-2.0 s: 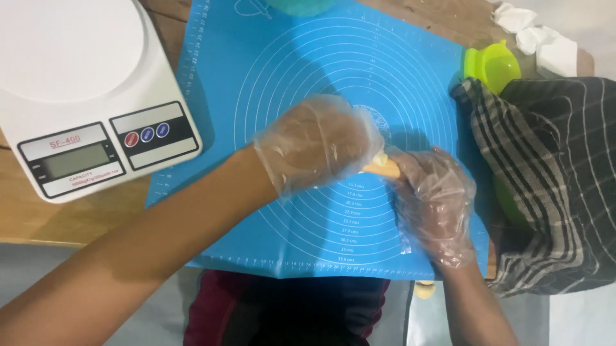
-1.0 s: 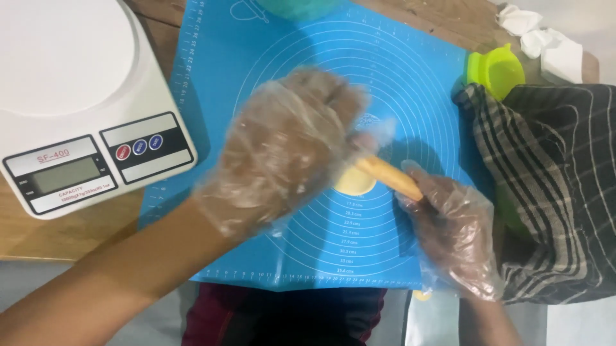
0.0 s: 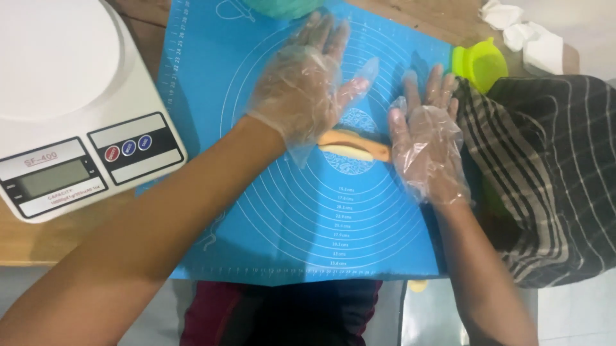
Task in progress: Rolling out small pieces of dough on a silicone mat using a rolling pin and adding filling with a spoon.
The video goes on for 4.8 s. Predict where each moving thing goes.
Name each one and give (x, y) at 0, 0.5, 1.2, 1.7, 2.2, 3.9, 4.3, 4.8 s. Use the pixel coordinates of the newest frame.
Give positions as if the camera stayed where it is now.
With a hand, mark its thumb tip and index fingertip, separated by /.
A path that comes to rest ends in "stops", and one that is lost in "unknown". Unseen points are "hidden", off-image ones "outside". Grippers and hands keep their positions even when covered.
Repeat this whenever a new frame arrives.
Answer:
wooden rolling pin: (348, 143) (344, 171) (341, 194) (353, 142) (355, 161) (369, 154) (364, 129) (370, 119)
pale yellow piece of dough: (347, 148) (345, 171) (348, 193) (352, 141) (350, 159) (355, 141) stops
left hand: (368, 78)/(345, 19) (351, 130)/(343, 74) (343, 167)/(340, 106) (338, 107)/(370, 27) (362, 123)/(351, 65) (376, 123)/(340, 103) (379, 88)/(362, 39) (374, 74)/(362, 25)
right hand: (393, 115)/(413, 70) (385, 161)/(394, 115) (379, 189)/(387, 142) (420, 102)/(428, 67) (395, 126)/(409, 90) (398, 173)/(396, 145) (411, 103)/(403, 109) (415, 83)/(418, 61)

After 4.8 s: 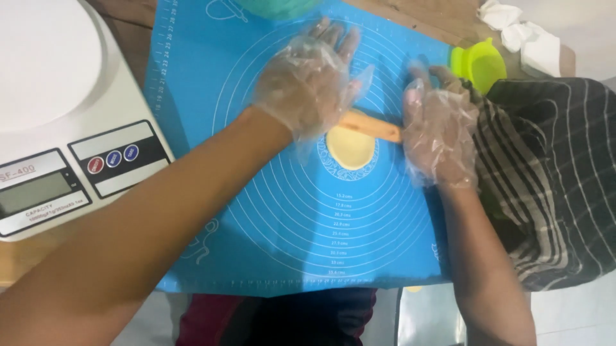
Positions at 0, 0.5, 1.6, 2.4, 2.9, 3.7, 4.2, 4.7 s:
wooden rolling pin: (366, 125) (357, 153) (349, 187) (361, 131) (349, 175) (342, 183) (432, 159) (347, 174)
pale yellow piece of dough: (350, 144) (350, 144) (352, 185) (360, 129) (355, 174) (357, 161) (355, 143) (347, 153)
left hand: (369, 80)/(357, 28) (341, 130)/(334, 79) (337, 167)/(326, 115) (368, 74)/(337, 36) (334, 177)/(343, 157) (342, 139)/(335, 138) (347, 123)/(352, 145) (359, 136)/(339, 83)
right hand: (412, 89)/(415, 64) (401, 147)/(407, 113) (396, 192)/(398, 147) (402, 110)/(403, 74) (391, 174)/(398, 126) (386, 194)/(389, 176) (427, 193)/(440, 168) (383, 186)/(378, 144)

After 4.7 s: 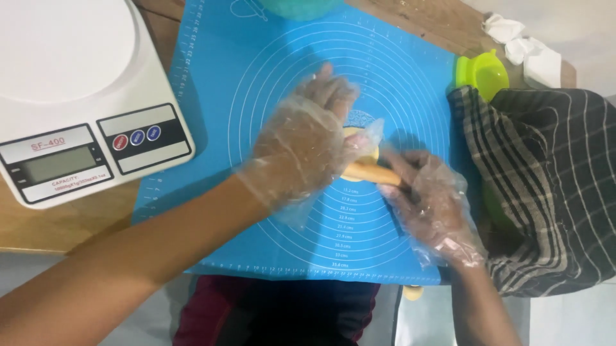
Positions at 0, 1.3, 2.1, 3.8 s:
wooden rolling pin: (358, 170) (364, 147) (362, 178) (379, 114)
left hand: (372, 132)/(354, 82) (380, 103)/(367, 46) (359, 160)/(348, 105) (348, 61)/(336, 70)
right hand: (392, 183)/(389, 143) (416, 128)/(420, 91) (403, 175)/(413, 137) (442, 52)/(439, 68)

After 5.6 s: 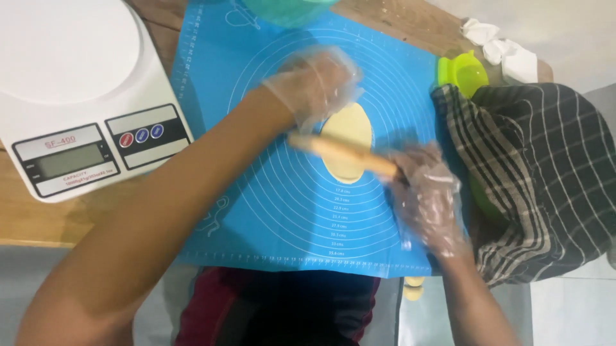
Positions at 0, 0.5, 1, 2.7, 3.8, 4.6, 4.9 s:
wooden rolling pin: (346, 155) (416, 135) (444, 179) (352, 151) (359, 122) (356, 148) (355, 157)
pale yellow piece of dough: (346, 140) (343, 147) (395, 153) (350, 142) stops
left hand: (333, 97)/(322, 92) (346, 102)/(340, 105) (379, 144)/(377, 142) (362, 123)/(349, 71) (321, 131)/(334, 38) (355, 124)/(347, 73) (357, 134)/(343, 85)
right hand: (387, 172)/(389, 154) (425, 178)/(439, 155) (370, 170)/(375, 170) (389, 135)/(407, 92) (416, 83)/(408, 49) (401, 125)/(415, 90) (393, 140)/(405, 111)

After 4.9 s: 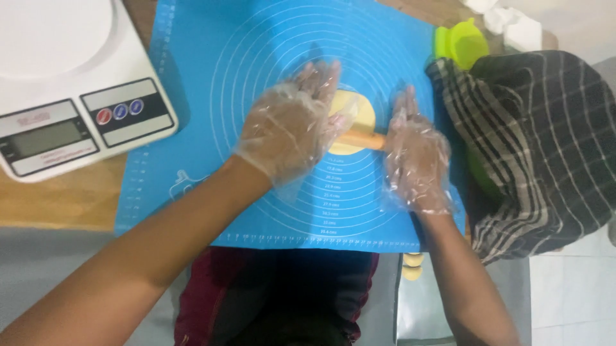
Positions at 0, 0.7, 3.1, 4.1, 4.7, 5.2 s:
wooden rolling pin: (350, 137) (348, 156) (342, 117) (397, 80) (397, 80) (404, 102)
pale yellow piece of dough: (348, 121) (348, 121) (348, 121) (353, 132) (358, 109) (343, 121)
left hand: (351, 112)/(337, 59) (336, 154)/(326, 99) (322, 99)/(322, 77) (377, 110)/(355, 109) (326, 81)/(335, 80) (307, 147)/(314, 138)
right hand: (391, 119)/(404, 88) (392, 158)/(403, 118) (384, 134)/(380, 115) (383, 151)/(388, 130) (391, 113)/(394, 98) (406, 142)/(439, 117)

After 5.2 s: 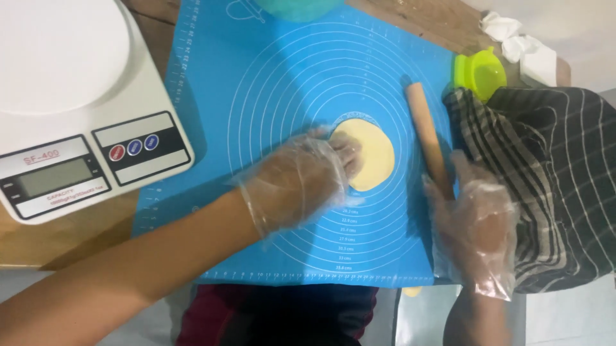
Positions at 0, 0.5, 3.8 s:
wooden rolling pin: (429, 140) (367, 165) (368, 191)
left hand: (324, 178)/(330, 168) (377, 133)/(362, 89) (350, 216)/(341, 153)
right hand: (427, 178)/(462, 155) (401, 185)/(399, 157) (421, 200)/(437, 155)

